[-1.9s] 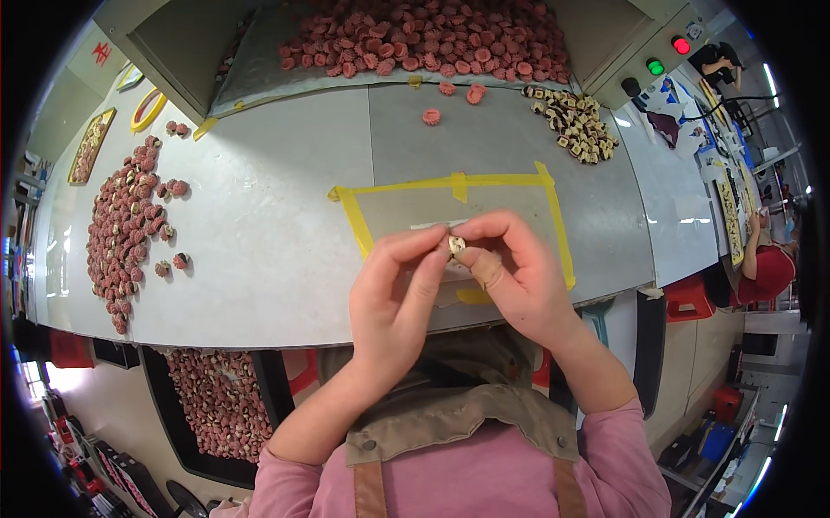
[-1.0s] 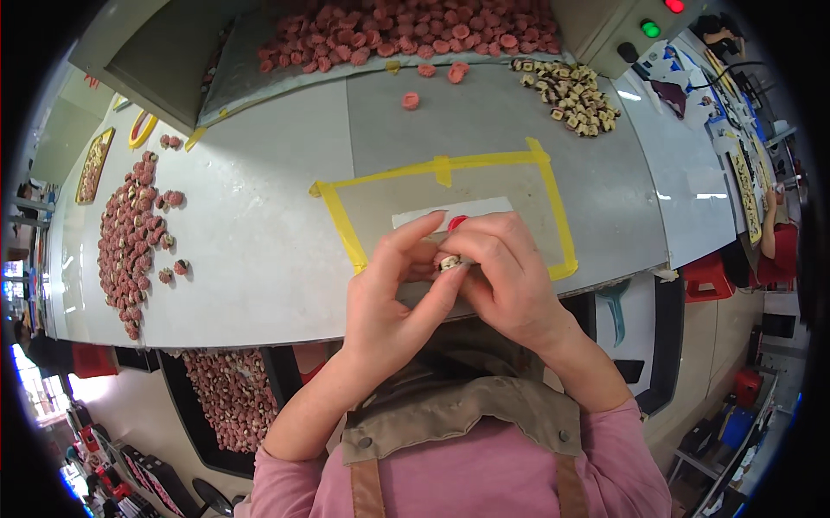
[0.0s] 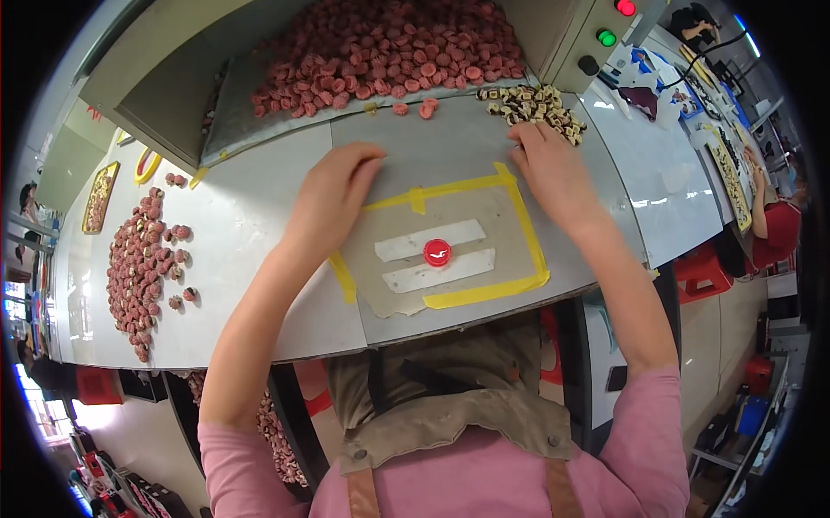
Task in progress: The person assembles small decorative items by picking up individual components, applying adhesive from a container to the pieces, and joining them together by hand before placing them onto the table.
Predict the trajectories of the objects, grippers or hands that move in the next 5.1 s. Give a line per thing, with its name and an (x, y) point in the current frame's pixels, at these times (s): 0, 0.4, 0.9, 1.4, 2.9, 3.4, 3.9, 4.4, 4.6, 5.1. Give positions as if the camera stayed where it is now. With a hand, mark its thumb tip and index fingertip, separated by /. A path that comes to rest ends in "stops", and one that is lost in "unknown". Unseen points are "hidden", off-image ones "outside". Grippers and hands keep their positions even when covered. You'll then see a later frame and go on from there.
pink fluted cup: (395, 200) (397, 261) (409, 258) (413, 256) (440, 286) hidden hidden hidden hidden hidden
cream and brown miniature piece: hidden (478, 220) (459, 215) (421, 259) (426, 287) hidden hidden hidden hidden hidden
cream and brown miniature piece: hidden hidden hidden hidden hidden hidden hidden hidden (483, 113) (482, 211)
left hand: (373, 170)/(376, 160) (387, 264)/(388, 242) (375, 261)/(388, 236) (373, 267)/(383, 237) (429, 301)/(406, 246) (214, 228)/(211, 217) (310, 127)/(302, 101) (337, 170)/(347, 155) (328, 168)/(338, 152) (361, 266)/(362, 245)
right hand: (517, 154)/(516, 143) (484, 228)/(478, 215) (471, 221)/(461, 207) (439, 264)/(423, 248) (430, 296)/(417, 272) (485, 272)/(487, 246) (476, 146)/(469, 124) (469, 122)/(465, 106) (486, 121)/(484, 109) (488, 219)/(485, 204)

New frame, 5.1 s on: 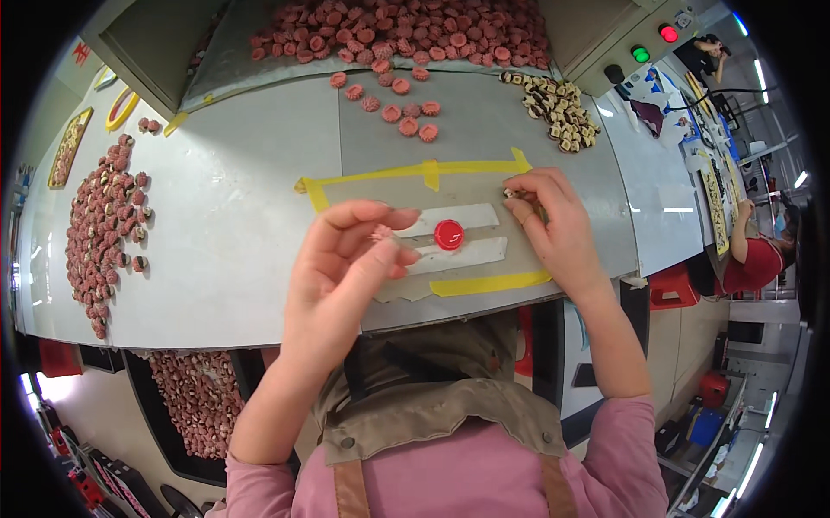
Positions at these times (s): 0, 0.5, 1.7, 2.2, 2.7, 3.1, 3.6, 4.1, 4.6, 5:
translucent glue bottle: hidden hidden hidden hidden hidden hidden hidden hidden (557, 235) (483, 249)
pink fluted cup: (383, 236) (395, 236) (415, 245) (443, 269) (446, 280) hidden hidden hidden hidden hidden
cream and brown miniature piece: (508, 194) (502, 207) (459, 242) (452, 276) (454, 280) hidden hidden hidden hidden hidden
left hand: (383, 241)/(384, 215) (379, 242)/(397, 207) (396, 251)/(410, 222) (432, 278)/(431, 230) (456, 295)/(444, 229) (252, 203)/(248, 182) (230, 148)/(236, 122) (361, 118)/(366, 108) (351, 131)/(357, 120) (353, 132)/(359, 121)
right hand: (514, 204)/(514, 187) (519, 210)/(511, 194) (463, 253)/(458, 236) (450, 279)/(459, 248) (455, 285)/(450, 263) (486, 272)/(501, 257) (634, 256)/(644, 255) (658, 196)/(666, 199) (532, 252)/(545, 209) (477, 273)/(481, 229)

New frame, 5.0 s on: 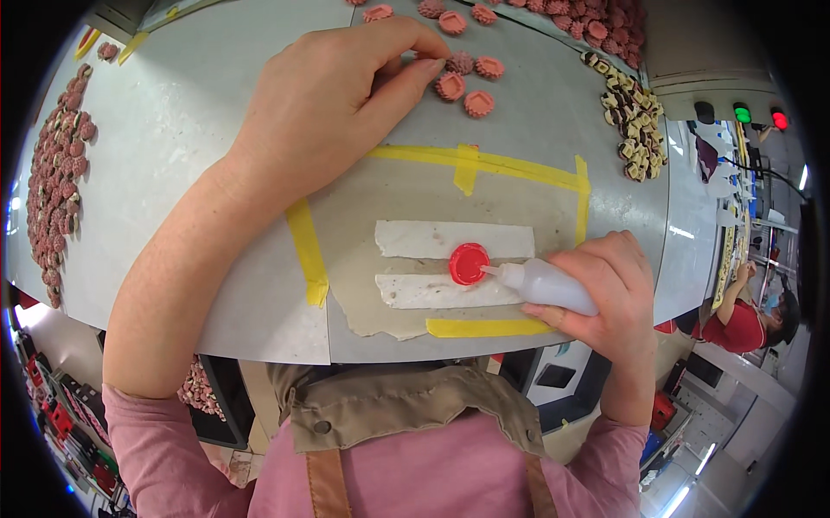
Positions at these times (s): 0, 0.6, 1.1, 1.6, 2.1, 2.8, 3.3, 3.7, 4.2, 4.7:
translucent glue bottle: (550, 285) (582, 274) (705, 227) hidden hidden hidden hidden hidden hidden hidden
pink fluted cup: hidden hidden hidden hidden hidden (348, 279) (382, 309) (389, 317) (415, 330) (454, 373)
cream and brown miniature piece: hidden hidden hidden (648, 175) (616, 216) (565, 227) (456, 304) (444, 294) (429, 342) (463, 379)
left hand: (420, 68)/(430, 54) (413, 44)/(430, 11) (427, 64)/(440, 44) (425, 47)/(423, 20) outside (308, 286)/(358, 224) (358, 334)/(388, 259) (363, 338)/(391, 272) (398, 352)/(414, 304) (438, 383)/(434, 281)
right hand: (531, 306)/(560, 263) (558, 293)/(590, 256) (698, 216)/(705, 219) (652, 190)/(661, 172) (614, 223)/(627, 208) (575, 242)/(575, 221) (477, 314)/(475, 293) (461, 309)/(460, 290) (428, 361)/(442, 339) (432, 389)/(452, 359)

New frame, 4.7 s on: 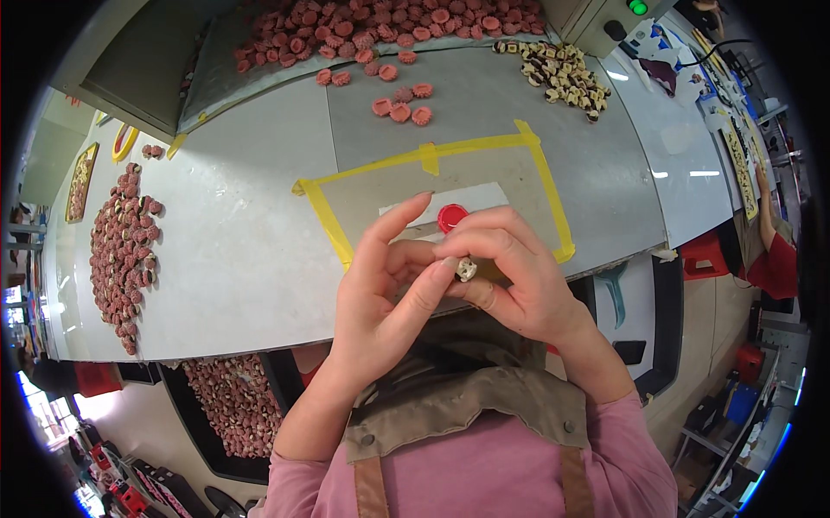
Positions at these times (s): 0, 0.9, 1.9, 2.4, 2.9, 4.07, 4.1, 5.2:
pink fluted cup: (401, 113) (401, 113) (370, 226) (409, 229) (423, 234) hidden hidden hidden
cream and brown miniature piece: hidden (610, 110) (530, 195) (445, 222) (459, 211) (445, 269) (439, 265) hidden
pink fluted cup: (381, 106) (381, 106) (381, 106) (381, 106) (381, 106) (381, 106) (381, 106) (379, 206)
left hand: (448, 276)/(421, 202) (240, 187)/(233, 159) (380, 230)/(378, 200) (378, 240)/(387, 205) (384, 243)/(397, 214) (447, 279)/(420, 210) (435, 275)/(416, 213) (382, 212)/(380, 179)
right hand: (449, 289)/(448, 248) (605, 118)/(608, 105) (542, 206)/(533, 185) (468, 227)/(455, 207) (467, 225)/(453, 202) (453, 275)/(450, 244) (457, 271)/(455, 235) (544, 193)/(531, 179)

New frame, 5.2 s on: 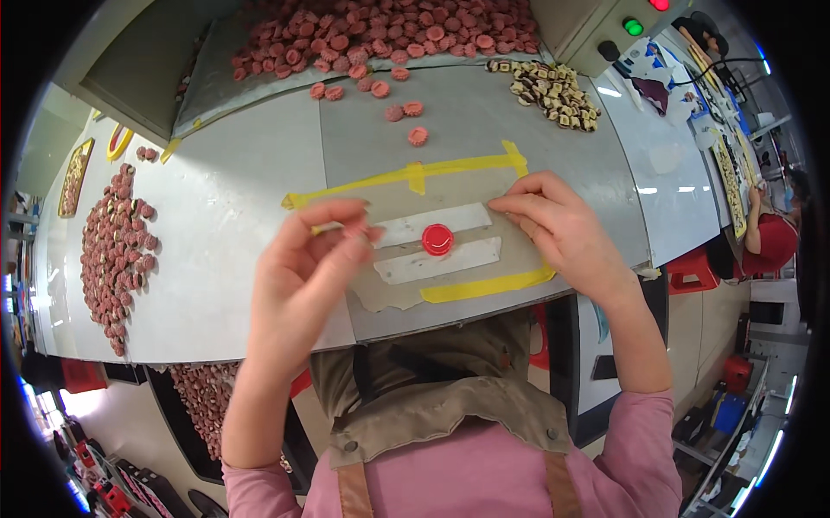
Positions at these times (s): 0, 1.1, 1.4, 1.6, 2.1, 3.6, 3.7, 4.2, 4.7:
pink fluted cup: (357, 231) (382, 255) (395, 250) (406, 250) (420, 262) hidden hidden hidden hidden
cream and brown miniature piece: (492, 207) (424, 243) (435, 235) (409, 252) (423, 272) hidden hidden hidden hidden
pink fluted cup: (418, 136) (418, 136) (418, 136) (418, 136) (418, 136) hidden hidden (329, 248) (388, 269)
cream and brown miniature piece: hidden hidden hidden hidden hidden hidden hidden (518, 164) (460, 207)
left hand: (357, 241)/(357, 208) (370, 276)/(371, 228) (368, 265)/(373, 229) (384, 267)/(388, 238) (402, 282)/(406, 254) (409, 153)/(415, 126) (392, 155)/(396, 133) (325, 252)/(328, 217) (383, 291)/(377, 243)
right hand: (518, 219)/(506, 206) (438, 250)/(429, 232) (441, 249)/(437, 228) (423, 263)/(419, 237) (418, 289)/(429, 257) (517, 154)/(513, 144) (524, 169)/(517, 160) (535, 169)/(526, 156) (475, 213)/(469, 193)

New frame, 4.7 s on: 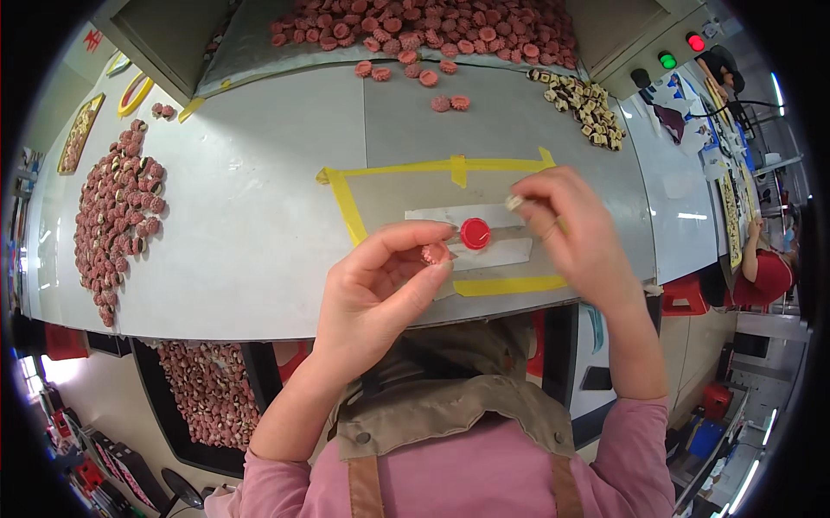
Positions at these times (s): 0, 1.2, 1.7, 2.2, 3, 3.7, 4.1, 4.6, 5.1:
pink fluted cup: (434, 254) (440, 231) (459, 267) (414, 251) hidden hidden hidden hidden hidden
cream and brown miniature piece: (515, 202) (451, 237) (468, 269) (420, 251) hidden hidden hidden hidden hidden
pink fluted cup: (440, 104) (440, 104) (440, 104) (440, 104) hidden hidden hidden (429, 215) (448, 225)
cream and brown miniature piece: hidden hidden hidden hidden hidden (577, 159) (549, 186) (510, 210) (490, 226)
left hand: (439, 274)/(438, 225) (426, 250)/(429, 224) (443, 274)/(432, 212) (408, 258)/(412, 213) (454, 126)/(457, 107) (539, 150)/(537, 138) (475, 227)/(491, 202) (409, 220)/(426, 192) (426, 227)/(444, 193)
right hand: (528, 210)/(525, 190) (459, 251)/(457, 230) (456, 291)/(459, 245) (493, 256)/(497, 217) (570, 159)/(562, 145) (588, 159)/(582, 152) (564, 191)/(559, 182) (530, 218)/(520, 199) (502, 235)/(497, 216)

